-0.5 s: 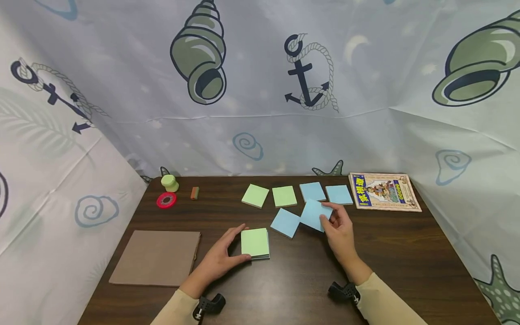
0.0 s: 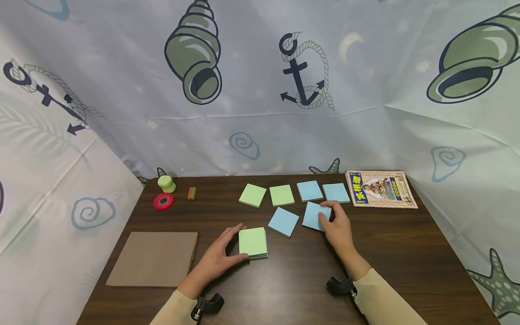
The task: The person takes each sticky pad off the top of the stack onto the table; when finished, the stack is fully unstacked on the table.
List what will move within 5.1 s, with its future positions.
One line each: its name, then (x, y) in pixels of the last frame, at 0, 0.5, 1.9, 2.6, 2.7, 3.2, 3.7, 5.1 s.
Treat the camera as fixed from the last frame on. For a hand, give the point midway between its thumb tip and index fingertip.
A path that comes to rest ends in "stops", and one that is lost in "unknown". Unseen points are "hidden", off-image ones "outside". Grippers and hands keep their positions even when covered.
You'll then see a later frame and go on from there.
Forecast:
green sticky pad: (253, 241) (253, 241) (253, 241) (253, 241) (253, 241) (253, 241) (254, 241) (327, 210)
right hand: (313, 209) (311, 211) (286, 217) (255, 235) (255, 237) (255, 237) (255, 239) (327, 197)

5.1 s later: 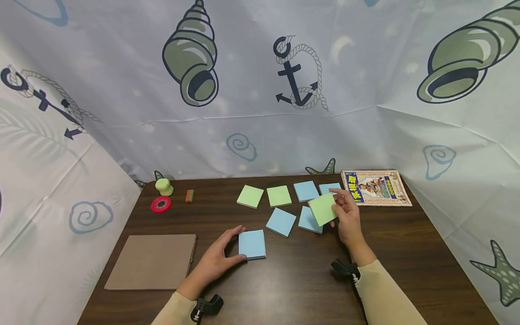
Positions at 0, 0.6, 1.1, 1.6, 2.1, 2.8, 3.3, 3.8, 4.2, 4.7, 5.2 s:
green sticky pad: (323, 209) (345, 210) (342, 211) stops
right hand: (323, 196) (339, 195) (335, 199) (333, 203) (335, 199) (305, 198) (258, 229) (253, 237) (252, 241) (253, 242) (256, 246)

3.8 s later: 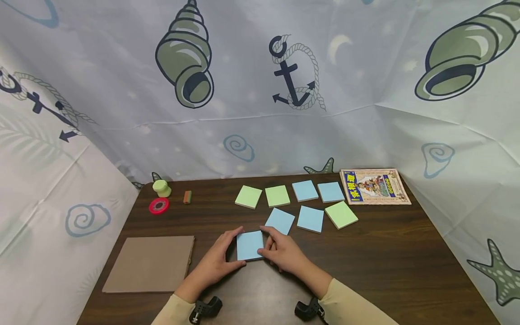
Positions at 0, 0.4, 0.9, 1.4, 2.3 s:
blue sticky pad: (250, 246) (251, 246) (252, 247) (253, 250) (300, 252)
right hand: (251, 238) (250, 242) (251, 244) (254, 248) (296, 245)

